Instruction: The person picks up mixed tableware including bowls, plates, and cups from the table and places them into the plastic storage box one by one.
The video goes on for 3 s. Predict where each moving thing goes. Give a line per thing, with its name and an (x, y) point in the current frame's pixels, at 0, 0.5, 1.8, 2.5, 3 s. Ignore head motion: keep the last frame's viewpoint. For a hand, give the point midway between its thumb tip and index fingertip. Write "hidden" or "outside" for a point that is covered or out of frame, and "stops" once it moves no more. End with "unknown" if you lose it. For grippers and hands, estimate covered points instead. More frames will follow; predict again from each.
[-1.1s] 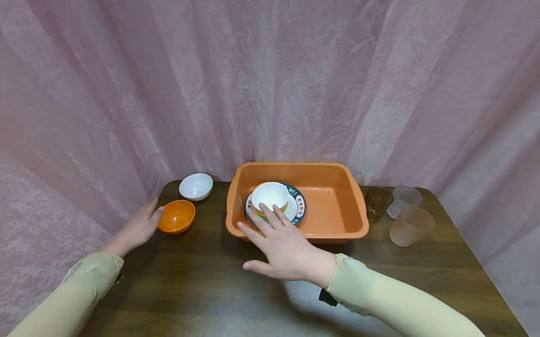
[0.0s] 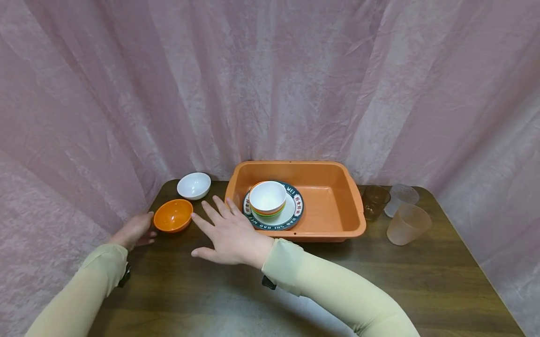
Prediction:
left hand: (153, 216) (156, 217) (154, 213) (153, 205) (163, 196)

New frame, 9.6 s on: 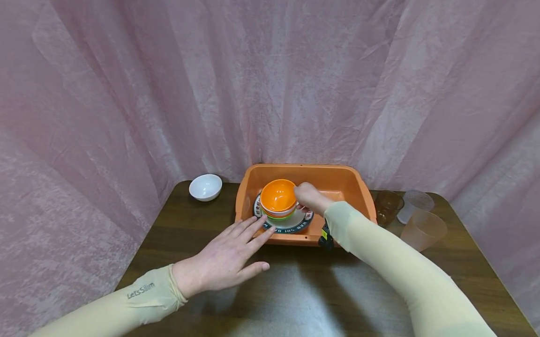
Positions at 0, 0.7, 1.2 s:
left hand: (269, 245) (264, 232) (259, 225)
right hand: (292, 192) (301, 185) (321, 213)

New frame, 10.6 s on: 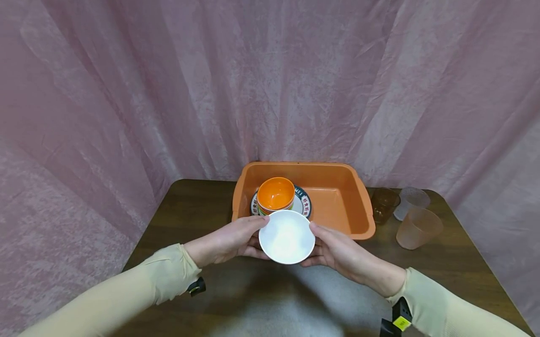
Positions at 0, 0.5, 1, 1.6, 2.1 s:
white bowl: (287, 237) (286, 236) (290, 224) (293, 199) (285, 186)
left hand: (272, 221) (271, 221) (263, 214) (271, 239) (275, 253)
right hand: (298, 227) (297, 227) (301, 216) (304, 193) (297, 180)

